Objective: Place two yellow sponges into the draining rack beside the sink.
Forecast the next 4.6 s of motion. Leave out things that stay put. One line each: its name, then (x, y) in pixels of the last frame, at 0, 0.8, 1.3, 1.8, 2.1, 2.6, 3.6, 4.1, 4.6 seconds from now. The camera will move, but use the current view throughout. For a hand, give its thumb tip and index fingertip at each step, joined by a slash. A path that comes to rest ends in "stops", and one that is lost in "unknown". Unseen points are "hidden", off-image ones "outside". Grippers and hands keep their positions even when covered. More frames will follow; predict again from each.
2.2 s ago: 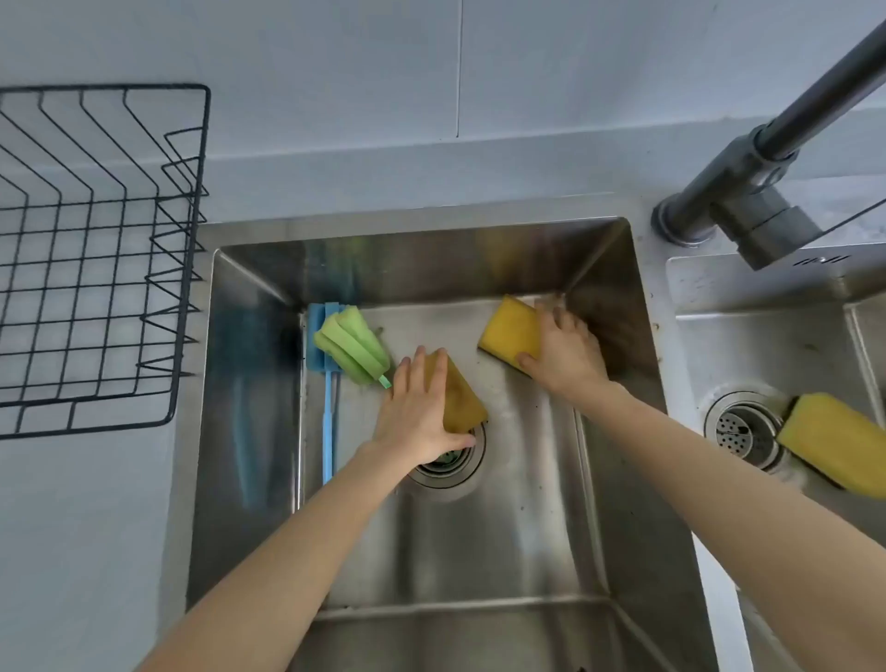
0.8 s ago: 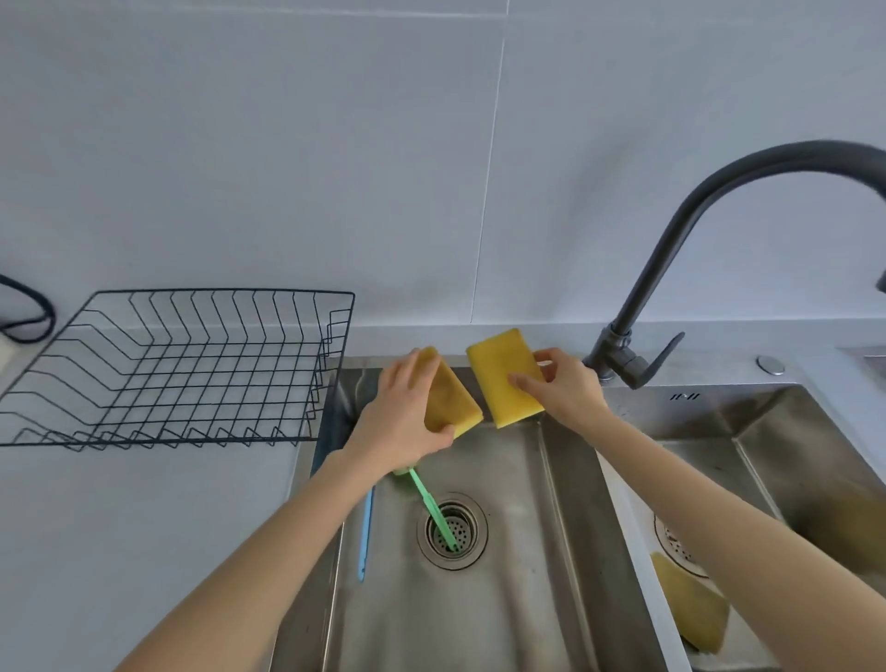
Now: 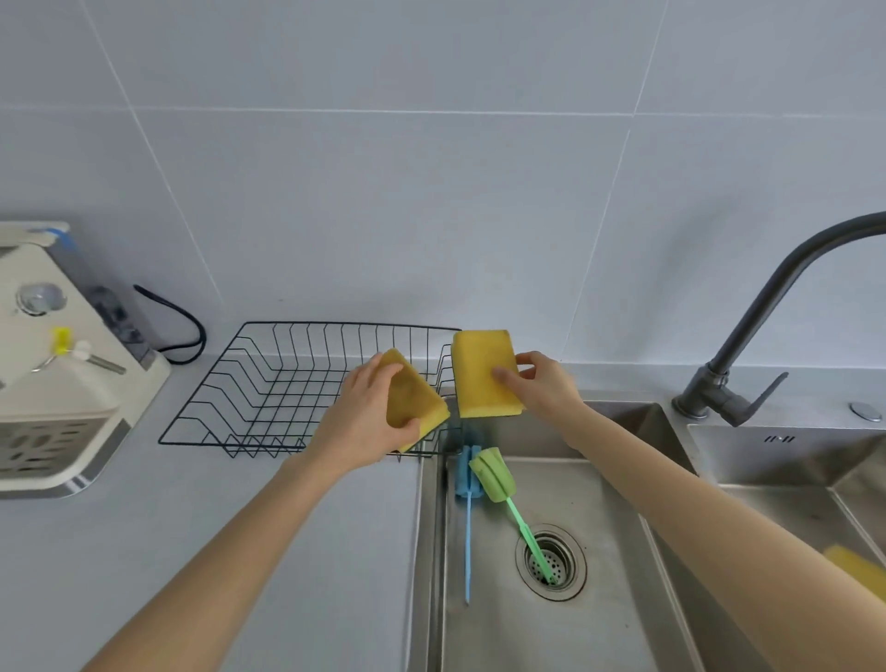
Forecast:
stained yellow sponge: (413, 399) (349, 385) (356, 388) (348, 390) (363, 382) (378, 375) stops
bright yellow sponge: (486, 373) (414, 373) stops
left hand: (418, 416)/(397, 357) (353, 396)/(340, 356) (362, 399)/(349, 361) (352, 401)/(341, 362) (366, 397)/(359, 357) (377, 391)/(385, 360) (387, 401)/(389, 357) (407, 375)/(400, 323) (474, 404)/(465, 333)
right hand: (492, 362)/(511, 355) (413, 362)/(430, 361) (417, 376)/(423, 362) (416, 397)/(387, 367) (420, 396)/(391, 361) (419, 398)/(403, 356) (405, 396)/(401, 351) (436, 374)/(440, 328) (514, 403)/(521, 348)

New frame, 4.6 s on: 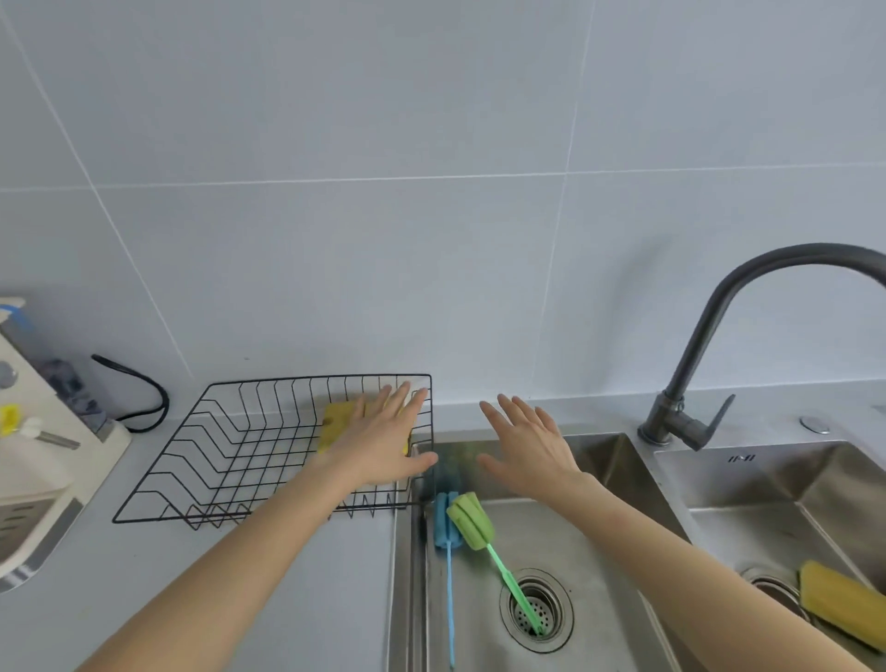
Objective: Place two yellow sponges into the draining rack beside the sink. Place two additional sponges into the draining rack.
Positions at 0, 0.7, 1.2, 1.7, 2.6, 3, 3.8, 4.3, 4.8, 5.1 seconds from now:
brownish yellow sponge: hidden outside outside outside outside (809, 664) (772, 497) (654, 478) (504, 472) (418, 462)
yellow sponge: (843, 603) (843, 603) (843, 603) (822, 608) (783, 617) (785, 631) (771, 508) (684, 481) (554, 466) (498, 453)
left hand: (436, 450)/(424, 380) (665, 516)/(634, 444) (800, 569)/(762, 498) (822, 611)/(783, 549) (792, 668)/(781, 621) (798, 648)/(779, 618) (758, 492)/(721, 480) (635, 474)/(605, 463) (494, 469)/(467, 456) (401, 455)/(378, 443)
right hand: (476, 446)/(480, 390) (695, 518)/(690, 458) (812, 551)/(807, 497) (831, 579)/(827, 536) (826, 591)/(830, 562) (823, 594)/(828, 571) (844, 488)/(854, 483) (737, 461)/(744, 458) (585, 450)/(596, 445) (509, 435)/(524, 431)

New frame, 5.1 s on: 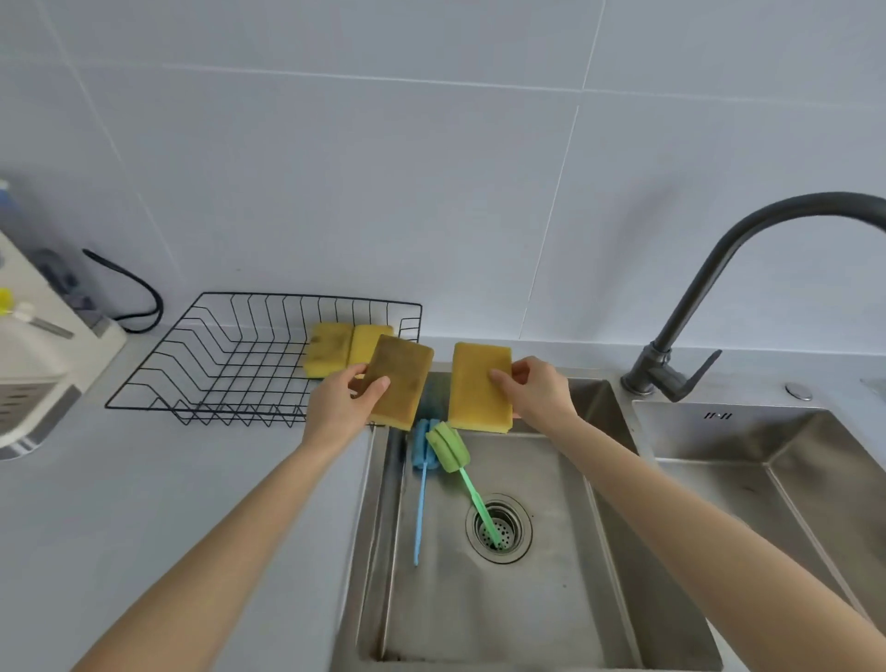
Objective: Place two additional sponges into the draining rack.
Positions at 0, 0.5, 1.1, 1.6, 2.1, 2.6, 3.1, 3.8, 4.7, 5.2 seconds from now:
brownish yellow sponge: (396, 381) (266, 350) (216, 334) (214, 342) (223, 343) (239, 344) (251, 345) (253, 340) (245, 346) (245, 346)
yellow sponge: (480, 387) (363, 350) (292, 326) (277, 344) (276, 349) (285, 347) (290, 347) (289, 346) stops
left hand: (380, 373)/(360, 361) (250, 343)/(240, 341) (197, 326)/(192, 329) (197, 334)/(189, 337) (205, 336)/(199, 340) (223, 337)/(214, 339) (233, 338)/(225, 339) (259, 342)/(229, 328) (331, 319)/(314, 283) (424, 350)/(406, 305)
right hand: (489, 365)/(505, 365) (375, 332)/(393, 336) (301, 312)/(317, 319) (292, 334)/(298, 338) (262, 376)/(267, 331) (285, 371)/(278, 330) (289, 370)/(279, 331) (282, 370)/(279, 329) (384, 342)/(388, 292) (474, 364)/(482, 319)

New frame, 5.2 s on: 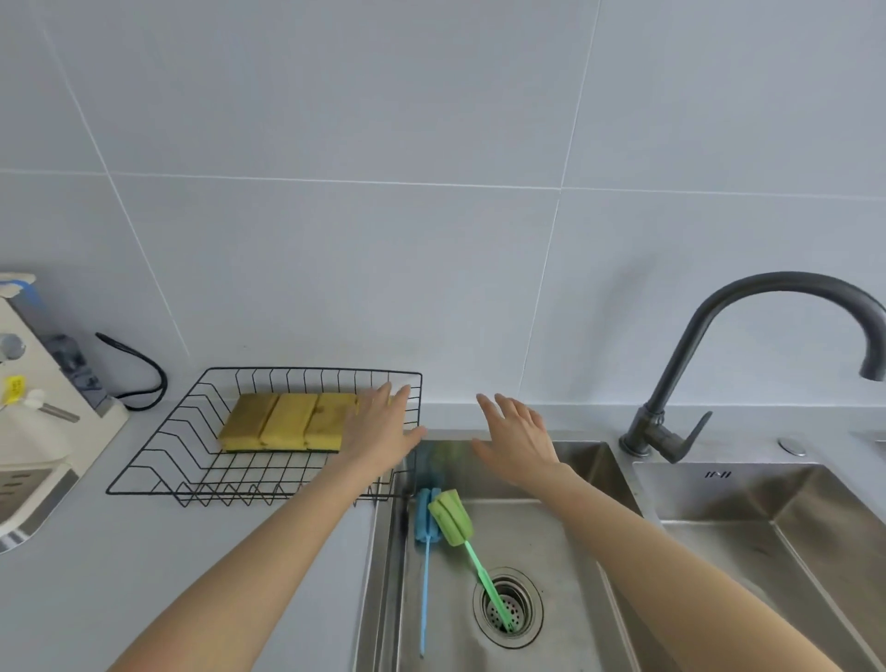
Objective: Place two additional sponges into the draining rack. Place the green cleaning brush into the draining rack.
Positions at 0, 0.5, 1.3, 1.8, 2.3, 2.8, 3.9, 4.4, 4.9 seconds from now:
green sponge brush: (469, 550) (469, 550) (469, 550) (465, 557) (460, 552) (461, 543) (472, 416) (409, 420) (408, 437)
left hand: (427, 423)/(408, 378) (481, 466)/(467, 421) (478, 547)/(475, 512) (461, 544)/(475, 512) (454, 522)/(474, 495) (452, 511)/(462, 494) (437, 406)/(435, 387) (368, 430)/(365, 409) (368, 449)/(361, 429)
right hand: (475, 435)/(480, 389) (512, 477)/(517, 436) (518, 573)/(518, 569) (505, 592)/(506, 595) (506, 599)/(498, 596) (512, 574)/(507, 565) (549, 420)/(540, 409) (486, 395)/(477, 389) (474, 410)/(466, 404)

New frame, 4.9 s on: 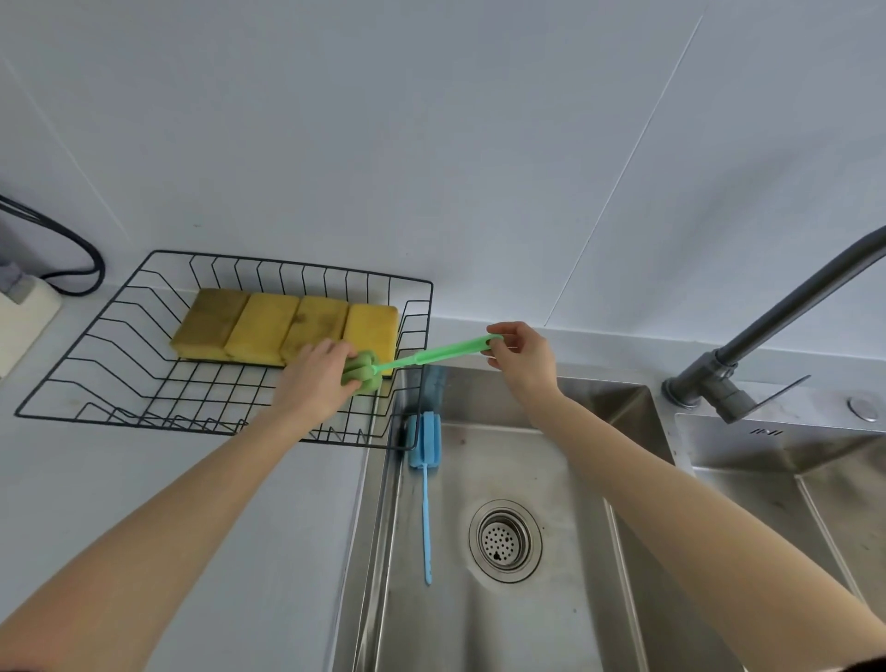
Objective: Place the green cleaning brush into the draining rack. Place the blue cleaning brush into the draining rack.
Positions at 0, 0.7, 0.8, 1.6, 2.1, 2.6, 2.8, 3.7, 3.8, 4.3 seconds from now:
blue sponge brush: (425, 492) (425, 492) (425, 492) (425, 492) (425, 492) (425, 488) (426, 490) (497, 505) (504, 506) (507, 502)
left hand: (360, 377)/(353, 350) (381, 367)/(375, 326) (393, 364)/(391, 324) (489, 463)/(498, 427) (442, 516)/(434, 495) (439, 531)/(420, 527) (434, 532)/(423, 527) (478, 523)/(479, 493) (479, 503)/(486, 465) (455, 524)/(474, 481)
right hand: (499, 342)/(489, 332) (509, 351)/(523, 325) (514, 360)/(526, 332) (526, 460)/(525, 435) (485, 487)/(481, 472) (443, 500)/(440, 493) (435, 506)/(432, 496) (511, 532)/(498, 533) (519, 530)/(503, 522) (541, 504)/(521, 495)

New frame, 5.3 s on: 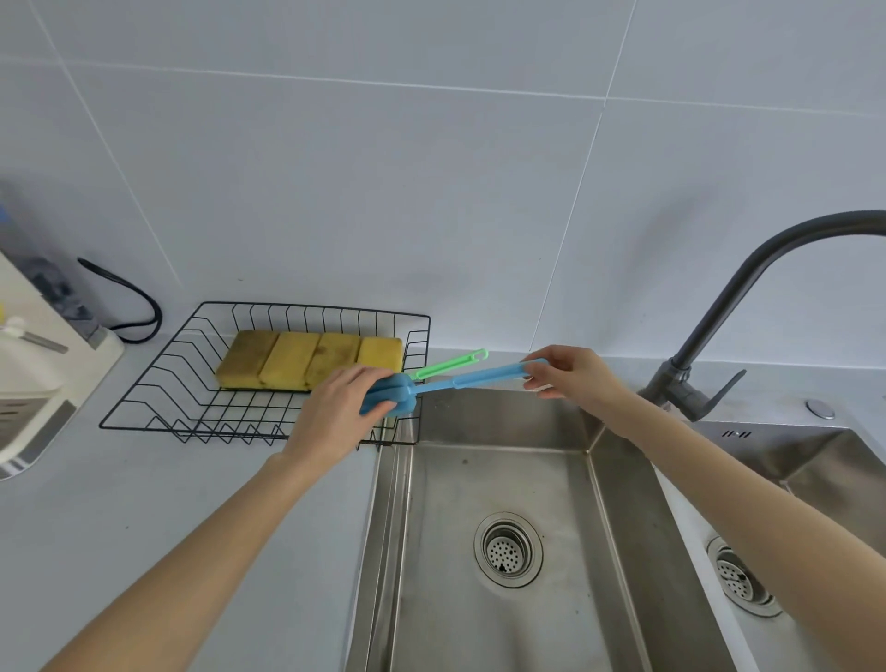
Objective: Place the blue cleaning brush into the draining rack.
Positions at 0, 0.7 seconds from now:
blue sponge brush: (443, 385) (411, 403)
left hand: (389, 399)/(388, 365) (361, 416)/(360, 400)
right hand: (524, 365)/(516, 366) (470, 375)/(467, 378)

